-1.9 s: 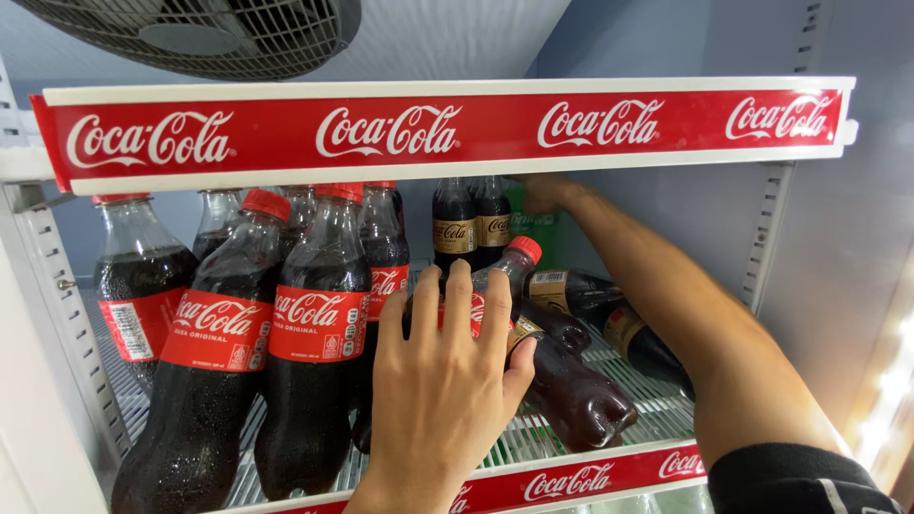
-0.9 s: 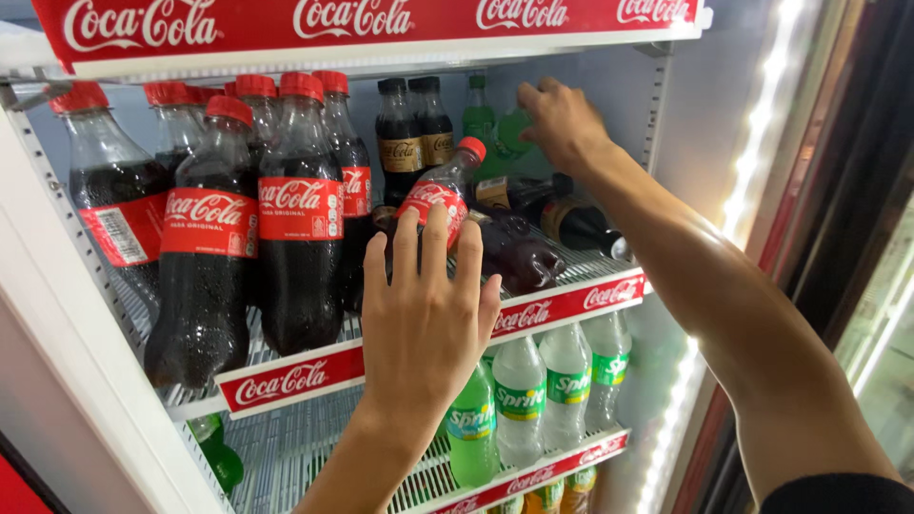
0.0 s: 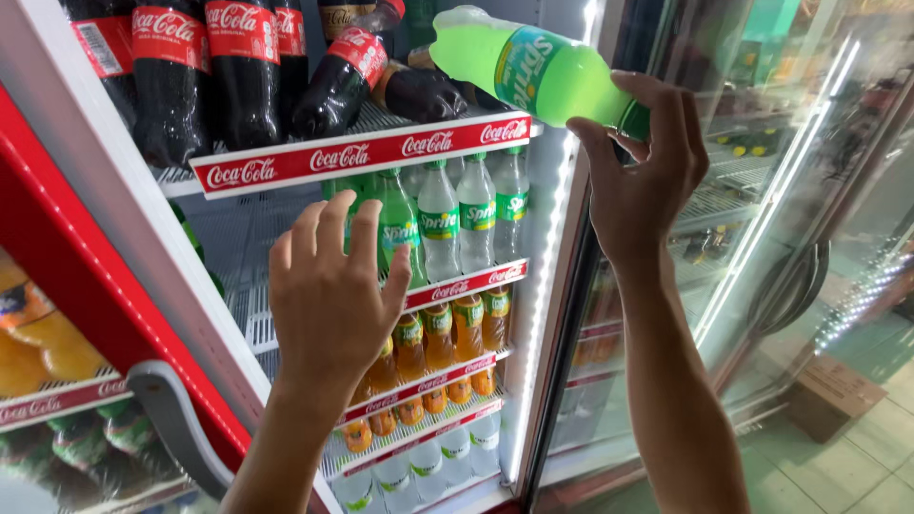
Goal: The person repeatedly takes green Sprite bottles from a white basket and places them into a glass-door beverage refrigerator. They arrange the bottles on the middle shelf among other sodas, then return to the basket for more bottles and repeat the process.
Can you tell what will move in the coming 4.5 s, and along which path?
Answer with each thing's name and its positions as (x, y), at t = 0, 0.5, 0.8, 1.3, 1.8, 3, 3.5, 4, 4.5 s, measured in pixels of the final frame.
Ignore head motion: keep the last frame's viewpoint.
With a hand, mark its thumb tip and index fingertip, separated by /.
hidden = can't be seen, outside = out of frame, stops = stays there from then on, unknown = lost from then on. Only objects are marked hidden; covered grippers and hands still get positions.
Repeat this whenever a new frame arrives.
green Sprite bottle: (536, 74) (518, 419) outside outside outside outside outside stops
left hand: (404, 247)/(369, 203) (358, 493)/(323, 452) outside outside outside outside outside outside outside
right hand: (567, 115)/(612, 79) (566, 429)/(598, 398) outside/(509, 513) outside outside outside outside outside outside

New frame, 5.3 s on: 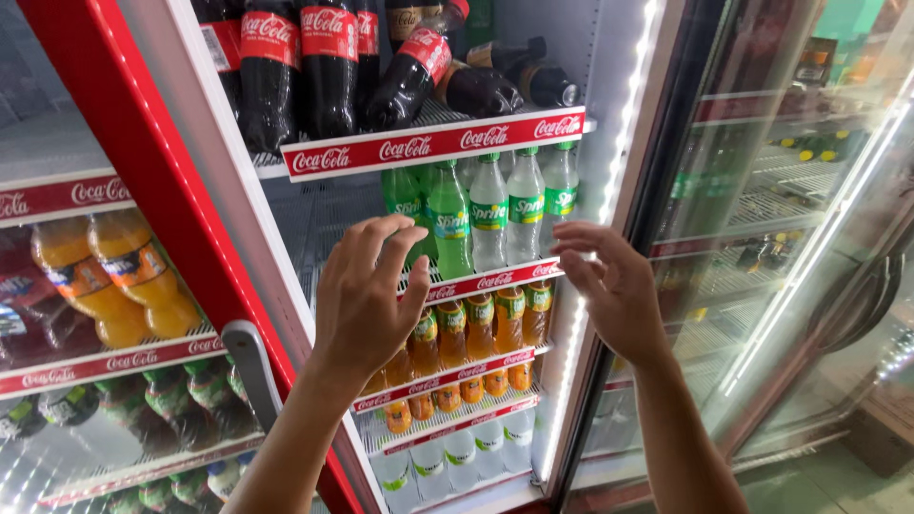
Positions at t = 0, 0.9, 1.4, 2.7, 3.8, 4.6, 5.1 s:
green Sprite bottle: (480, 23) (480, 23) (480, 23) (438, 45) (383, 123) (453, 503) outside
left hand: (424, 260)/(417, 235) (459, 98)/(444, 67) (467, 130)/(435, 101) (454, 117)/(427, 93) (376, 241)/(353, 212) outside outside
right hand: (565, 256)/(561, 235) (477, 50)/(480, 52) (458, 94)/(453, 82) (460, 78)/(458, 77) (530, 87)/(553, 51) outside/(527, 497) outside

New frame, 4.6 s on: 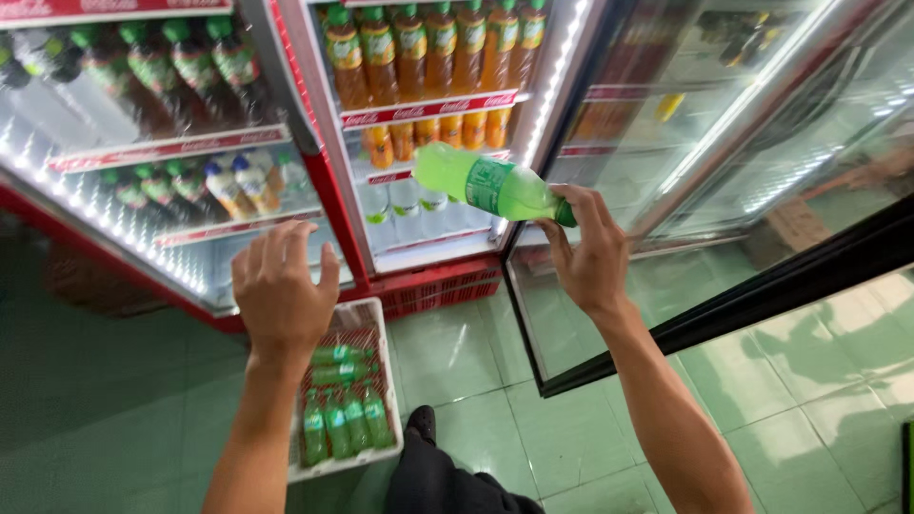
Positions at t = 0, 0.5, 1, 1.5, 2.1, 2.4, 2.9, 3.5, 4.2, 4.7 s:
green Sprite bottle: (490, 186) (393, 290) (379, 305) (393, 361) (390, 395) (386, 391) (362, 401) stops
left hand: (323, 247)/(308, 227) (232, 382)/(215, 371) (245, 422)/(239, 420) (326, 383)/(326, 383) (319, 415)/(317, 413) (327, 399)/(326, 398) (327, 393)/(327, 391) (347, 381)/(346, 375) (344, 389)/(337, 378) (277, 400)/(268, 392)
right hand: (540, 216)/(557, 188) (440, 303)/(442, 280) (405, 318)/(414, 309) (412, 378)/(418, 381) (397, 429)/(410, 417) (394, 426)/(405, 415) (407, 394)/(411, 383) (474, 414)/(483, 401) (561, 420)/(566, 410) (505, 328)/(509, 317)

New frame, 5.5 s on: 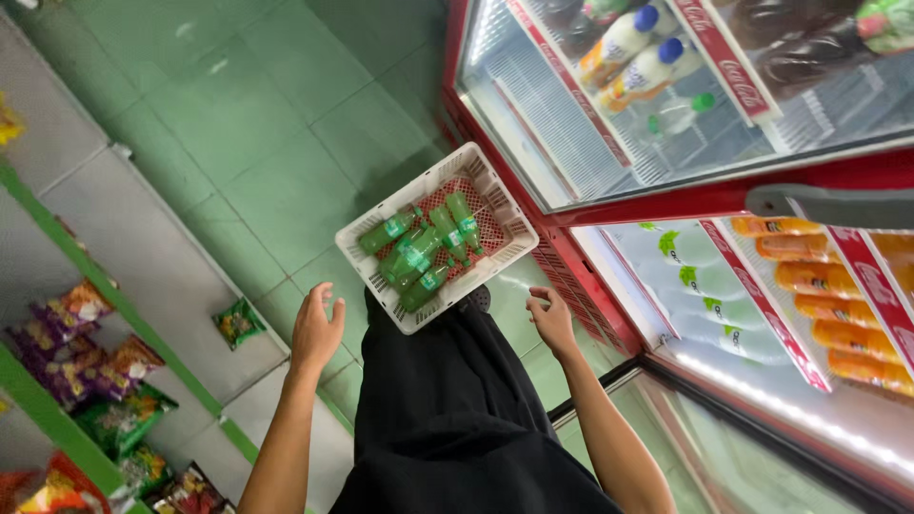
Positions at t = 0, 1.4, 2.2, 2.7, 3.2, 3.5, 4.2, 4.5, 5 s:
green Sprite bottle: (414, 256) (414, 256) (420, 247) (410, 227) (406, 251) (401, 257) (484, 296) (629, 355) (863, 388)
left hand: (342, 301)/(329, 283) (391, 270)/(386, 260) (405, 273)/(402, 255) (390, 253)/(384, 229) (371, 268)/(361, 238) (358, 269)/(347, 231) (478, 274)/(524, 203) (680, 328)/(707, 275) outside
right hand: (530, 300)/(531, 290) (443, 253)/(433, 233) (446, 250)/(435, 228) (438, 239)/(440, 210) (445, 263)/(461, 226) (441, 272)/(467, 232) (460, 321)/(484, 255) (557, 365)/(539, 286) (835, 352)/(839, 256)

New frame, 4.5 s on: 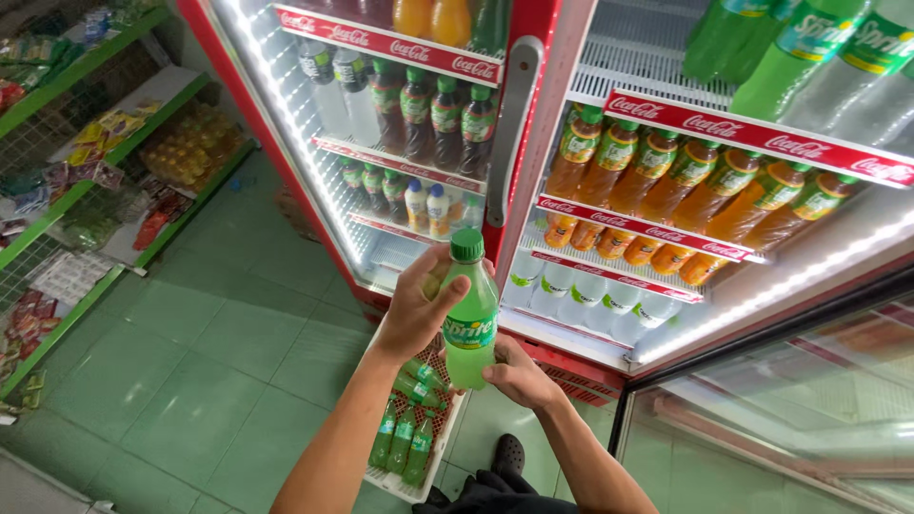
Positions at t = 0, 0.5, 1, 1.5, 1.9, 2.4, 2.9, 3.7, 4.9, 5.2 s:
green Sprite bottle: (468, 314) (570, 251) (646, 188) (640, 163) (688, 102) (708, 67) (731, 38) (717, 28) (719, 41) (719, 41)
left hand: (463, 279)/(474, 254) (593, 216)/(591, 191) (665, 143)/(668, 130) (685, 98)/(689, 88) (704, 60)/(705, 50) (743, 6)/(740, 2) (735, 74)/(714, 26) (726, 59)/(707, 23) (684, 85)/(666, 51) (634, 143)/(627, 125)
right hand: (483, 371)/(451, 340) (587, 246)/(579, 209) (606, 215)/(626, 170) (605, 263)/(613, 237) (650, 220)/(660, 206) (653, 132)/(701, 103) (670, 103)/(710, 85) (701, 131)/(724, 111) (681, 188)/(686, 179) (665, 207)/(665, 201)

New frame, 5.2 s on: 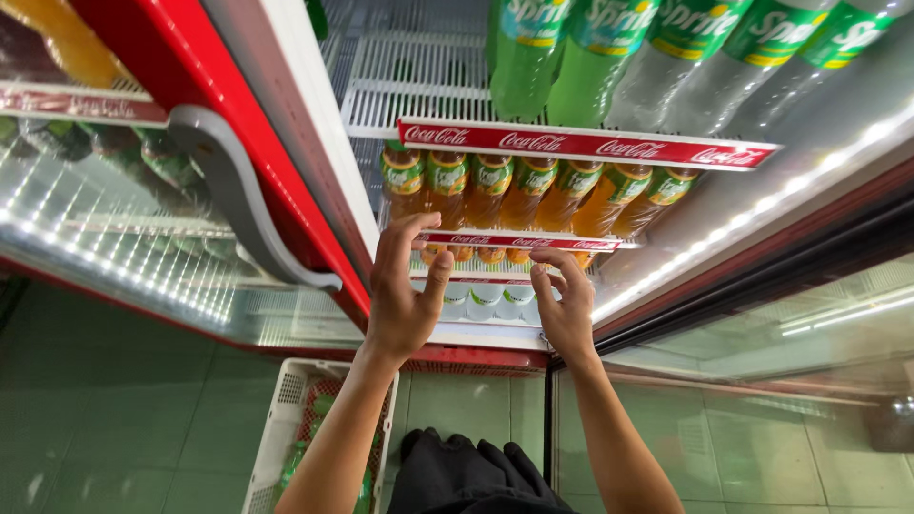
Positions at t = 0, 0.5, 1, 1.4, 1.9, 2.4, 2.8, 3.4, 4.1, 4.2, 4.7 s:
green Sprite bottle: (384, 506) (384, 506) (384, 506) (384, 506) (384, 506) (384, 506) (384, 506) outside outside outside outside
left hand: (445, 252)/(431, 220) (312, 411)/(311, 389) outside outside outside outside outside outside outside outside outside
right hand: (534, 268)/(533, 256) (472, 351)/(468, 340) (360, 513)/(358, 497) outside outside (390, 508)/(391, 497) (408, 495)/(405, 475) (412, 495)/(413, 479) outside outside outside

